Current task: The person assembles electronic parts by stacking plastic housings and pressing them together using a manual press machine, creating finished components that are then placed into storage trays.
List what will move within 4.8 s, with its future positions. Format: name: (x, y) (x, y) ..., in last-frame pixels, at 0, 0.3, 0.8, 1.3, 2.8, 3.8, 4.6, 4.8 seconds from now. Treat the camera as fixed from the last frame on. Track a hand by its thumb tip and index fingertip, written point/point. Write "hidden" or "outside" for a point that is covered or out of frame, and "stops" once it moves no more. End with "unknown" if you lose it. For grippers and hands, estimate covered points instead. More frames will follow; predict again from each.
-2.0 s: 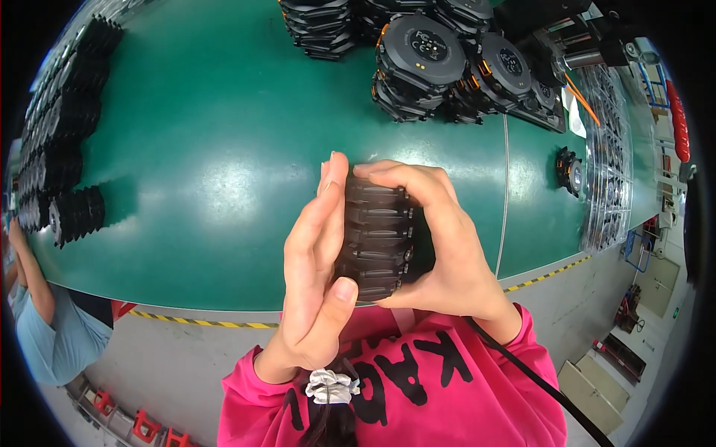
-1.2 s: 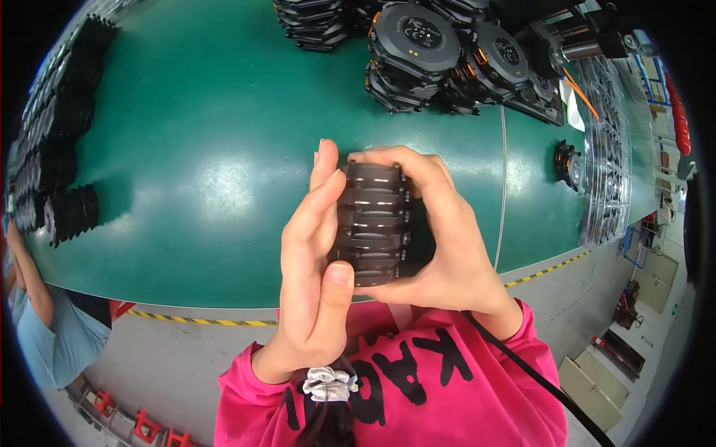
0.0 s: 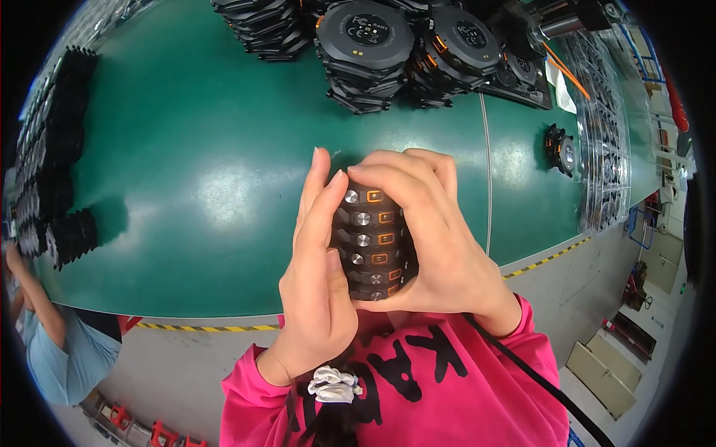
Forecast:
stack of black watch housings: (371, 239) (371, 240) (372, 235) (372, 238) (403, 251) (271, 117) (278, 72) (278, 72)
left hand: (334, 247)/(330, 167) (333, 250)/(332, 170) (318, 247)/(322, 169) (319, 237)/(320, 161) (387, 259)/(361, 204) (301, 162)/(254, 76) (122, 197)/(93, 188) (76, 270)/(56, 277)
right hand: (355, 273)/(362, 168) (357, 280)/(357, 171) (355, 294)/(358, 158) (366, 268)/(357, 164) (411, 277)/(386, 275) (327, 161)/(273, 100) (247, 199)/(194, 161) (204, 225)/(163, 207)

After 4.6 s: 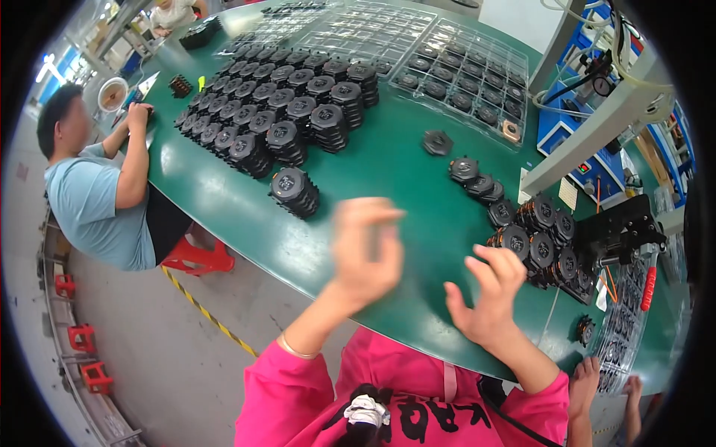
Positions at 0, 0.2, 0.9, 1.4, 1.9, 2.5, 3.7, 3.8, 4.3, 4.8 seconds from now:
stack of black watch housings: (509, 245) (509, 245) (509, 245) (509, 245) (509, 245) (474, 238) (446, 231) (445, 231) stops
stack of black watch housings: (486, 189) (486, 189) (486, 189) (477, 195) (481, 201) (486, 208) stops
left hand: (384, 227)/(391, 211) (281, 220)/(258, 203) (394, 161)/(407, 131) (396, 140)/(401, 118) (438, 193)/(435, 162) (453, 224)/(455, 194) (417, 255)/(422, 204) (416, 253)/(420, 203) (418, 249)/(420, 203) (409, 249)/(411, 199)
right hand: (451, 284)/(470, 258) (394, 278)/(394, 252) (407, 237)/(413, 217) (417, 176)/(423, 153) (450, 177)/(447, 156) (471, 185)/(467, 167) (486, 224)/(490, 197) (488, 228)/(492, 199) (497, 222)/(497, 195) (481, 228)/(493, 187)

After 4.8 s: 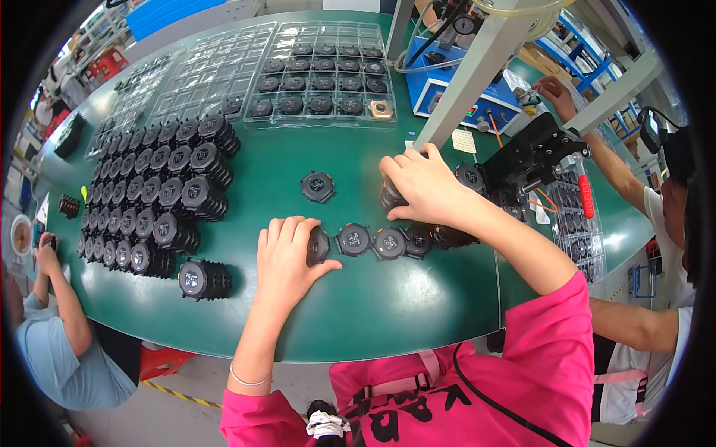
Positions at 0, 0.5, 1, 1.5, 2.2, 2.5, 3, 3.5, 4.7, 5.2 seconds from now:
stack of black watch housings: (355, 240) (323, 240) (323, 240) (323, 240) (293, 249) (265, 266) (323, 247) (312, 249) stops
stack of black watch housings: (395, 192) (399, 196) (403, 185) (414, 186) stops
black watch housing: (317, 187) (317, 187) (317, 187) (317, 187) (317, 187) (317, 187) (314, 190) (319, 191) hidden (357, 223)
left hand: (335, 268)/(315, 224) (390, 200)/(360, 164) (395, 180)/(381, 155) (399, 174)/(398, 154) (267, 263)/(261, 226) (272, 277)/(261, 246) (325, 264)/(327, 230) (316, 267)/(314, 231) (329, 263)/(290, 202) (328, 267)/(301, 208)
right hand: (395, 215)/(389, 173) (399, 220)/(389, 170) (416, 199)/(395, 144) (427, 168)/(409, 140) (314, 260)/(300, 230) (295, 225)/(277, 202) (324, 202)/(319, 182) (328, 205)/(321, 180) (351, 244)/(319, 203) (368, 241)/(349, 206)

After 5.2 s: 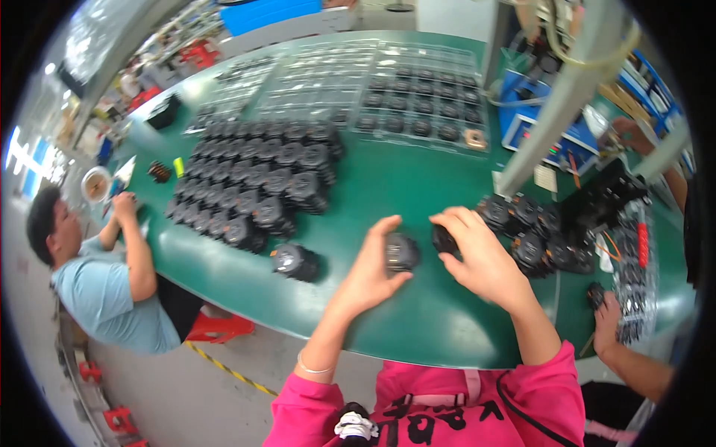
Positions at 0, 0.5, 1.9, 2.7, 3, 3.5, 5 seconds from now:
stack of black watch housings: (399, 253) (400, 254) (418, 257) (491, 254) (500, 254) stops
stack of black watch housings: (295, 261) (295, 261) (295, 261) (295, 261) (295, 261) (295, 261) (443, 332)
black watch housing: (444, 238) hidden hidden (500, 313) (532, 290) (495, 198) hidden
left hand: (408, 275)/(396, 218) (409, 270)/(397, 217) (419, 283)/(410, 235) (476, 282)/(488, 235) (478, 284)/(460, 224) (413, 300)/(389, 276) (432, 348)/(445, 305)
right hand: (449, 258)/(439, 223) (469, 291)/(453, 269) (470, 320)/(473, 291) (490, 332)/(490, 306) (509, 313)/(513, 268) (489, 216)/(489, 172) (435, 361)/(444, 338)

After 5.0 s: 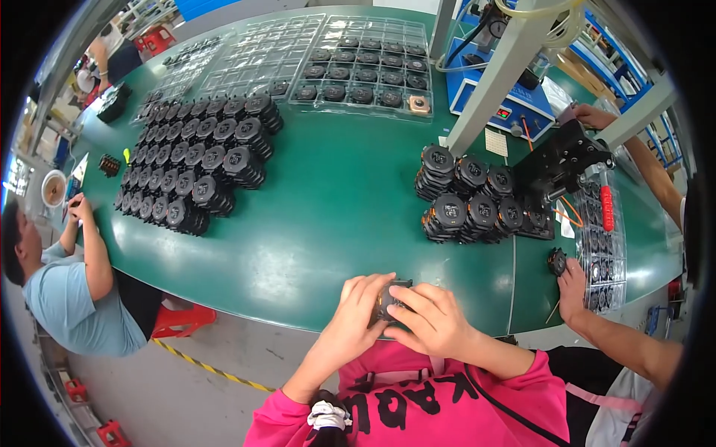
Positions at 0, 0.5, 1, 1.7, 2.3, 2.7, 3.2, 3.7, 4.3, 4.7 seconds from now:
stack of black watch housings: (392, 303) (418, 297) (420, 299) (423, 299) (424, 294) (423, 293) (422, 293) (429, 302) (433, 309) (434, 311)
left hand: (383, 321)/(391, 274) (390, 319)/(410, 272) (412, 326)/(422, 279) (423, 321)/(424, 277) (429, 322)/(413, 274) (433, 323)/(411, 278) (431, 323)/(411, 277) (420, 318)/(427, 283) (436, 323)/(444, 313) (436, 325)/(445, 313)
right hand: (387, 334)/(391, 309) (419, 314)/(434, 304) (436, 312)/(452, 295) (441, 313)/(454, 289) (442, 319)/(455, 276) (443, 318)/(454, 276) (443, 318)/(453, 275) (446, 314)/(459, 292) (451, 327)/(468, 308) (453, 326)/(468, 308)

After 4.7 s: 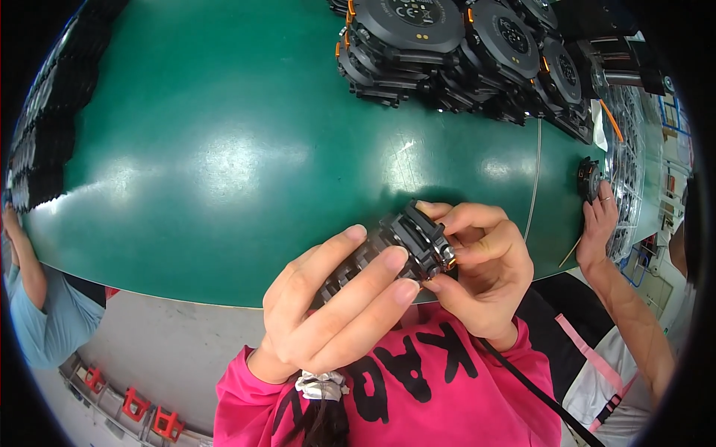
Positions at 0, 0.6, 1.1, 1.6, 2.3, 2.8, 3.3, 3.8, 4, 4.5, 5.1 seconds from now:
stack of black watch housings: (386, 257) (385, 256) (384, 257) (385, 257) (384, 256) (366, 236) (372, 233) (358, 228) (364, 234) (365, 229) (364, 227)
left hand: (390, 281)/(406, 273) (387, 278)/(403, 269) (382, 274)/(387, 271) (384, 273)/(390, 270) (379, 273)/(390, 270) (372, 269)/(337, 191) (385, 269)/(341, 176) (332, 239)/(330, 127) (189, 268)/(330, 118) unknown

